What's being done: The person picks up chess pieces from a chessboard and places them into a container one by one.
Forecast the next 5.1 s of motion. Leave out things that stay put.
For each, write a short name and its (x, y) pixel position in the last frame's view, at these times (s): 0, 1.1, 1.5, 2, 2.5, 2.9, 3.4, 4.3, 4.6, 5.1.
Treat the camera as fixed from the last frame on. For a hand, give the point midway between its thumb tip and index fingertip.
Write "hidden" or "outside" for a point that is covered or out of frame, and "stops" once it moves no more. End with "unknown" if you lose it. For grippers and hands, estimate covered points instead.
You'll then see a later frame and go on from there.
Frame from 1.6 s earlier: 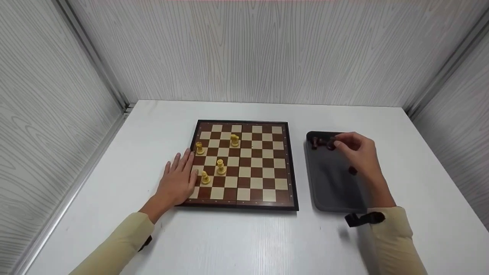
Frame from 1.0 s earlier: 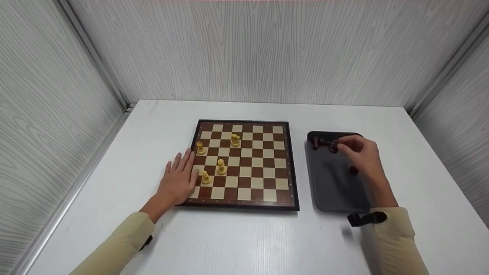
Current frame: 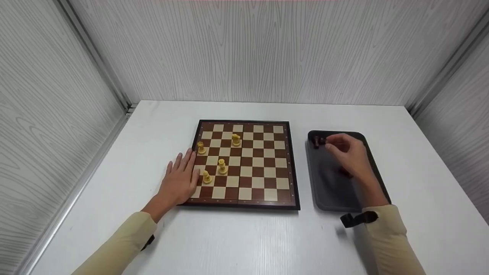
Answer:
cream chess knight: (236, 141) (236, 141) (236, 141) (236, 141) (236, 141) (235, 140) (236, 140) (240, 138) (246, 140) (256, 142)
right hand: (323, 139) (273, 130) (256, 132) (241, 132) (234, 133) (231, 133) (232, 132) (237, 131) (243, 133) (252, 135)

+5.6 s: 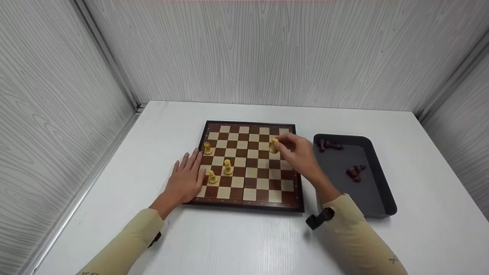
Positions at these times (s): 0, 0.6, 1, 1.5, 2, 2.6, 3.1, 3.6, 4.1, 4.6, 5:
cream chess knight: (274, 145) (295, 147) (309, 146) (322, 145) (330, 146) (333, 149) (322, 165) stops
right hand: (270, 138) (293, 141) (307, 140) (321, 137) (329, 139) (331, 142) (330, 142) (319, 143) (299, 140) (279, 139) (263, 138)

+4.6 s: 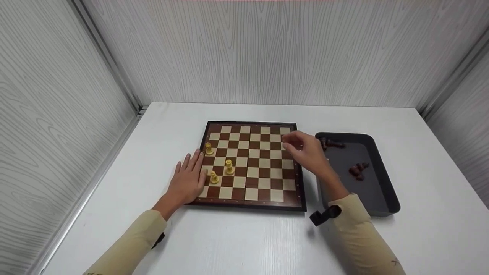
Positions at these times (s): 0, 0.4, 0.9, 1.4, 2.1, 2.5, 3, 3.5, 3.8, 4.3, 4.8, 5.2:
cream chess rook: (209, 148) (209, 148) (209, 148) (209, 148) (209, 148) (209, 148) (208, 149) (208, 149) (209, 149) (211, 146) (220, 145) (230, 145)
right hand: (279, 138) (264, 137) (245, 139) (224, 139) (212, 138) (208, 140) (203, 141) (204, 142) (205, 142) (207, 140) (217, 138) (226, 139)

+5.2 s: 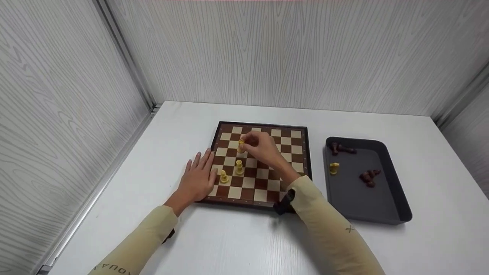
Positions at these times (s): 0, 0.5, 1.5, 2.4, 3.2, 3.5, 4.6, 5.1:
cream chess rook: (241, 146) (252, 148) (292, 153) (332, 151) (351, 151) (353, 153) (331, 151) (331, 151)
right hand: (237, 139) (249, 142) (287, 146) (329, 146) (349, 145) (350, 146) (339, 146) (318, 149)

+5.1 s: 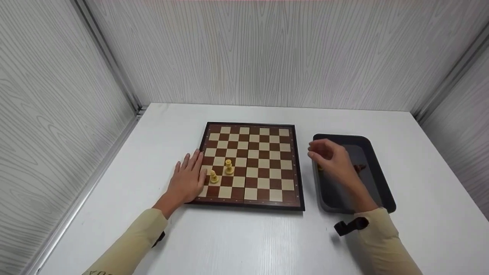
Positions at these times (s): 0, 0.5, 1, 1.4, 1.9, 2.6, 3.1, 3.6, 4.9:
cream chess queen: (228, 167) (228, 167) (228, 167) (228, 167) (228, 167) (229, 166) (228, 166) (227, 162) (256, 160)
right hand: (306, 146) (282, 147) (263, 149) (248, 152) (233, 158) (224, 160) (223, 161) (222, 157) (250, 153)

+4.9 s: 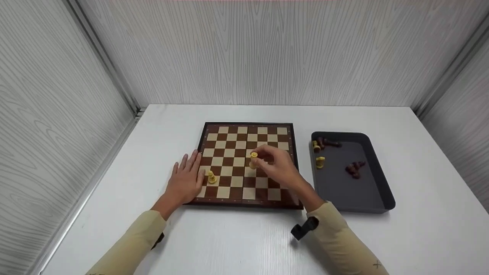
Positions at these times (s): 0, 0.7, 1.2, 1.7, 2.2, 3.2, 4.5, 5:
cream chess queen: (253, 160) (284, 151) (307, 147) (324, 144) (333, 144) (324, 178) stops
right hand: (248, 153) (279, 145) (303, 141) (320, 138) (330, 139) (333, 138) (295, 147) (271, 152)

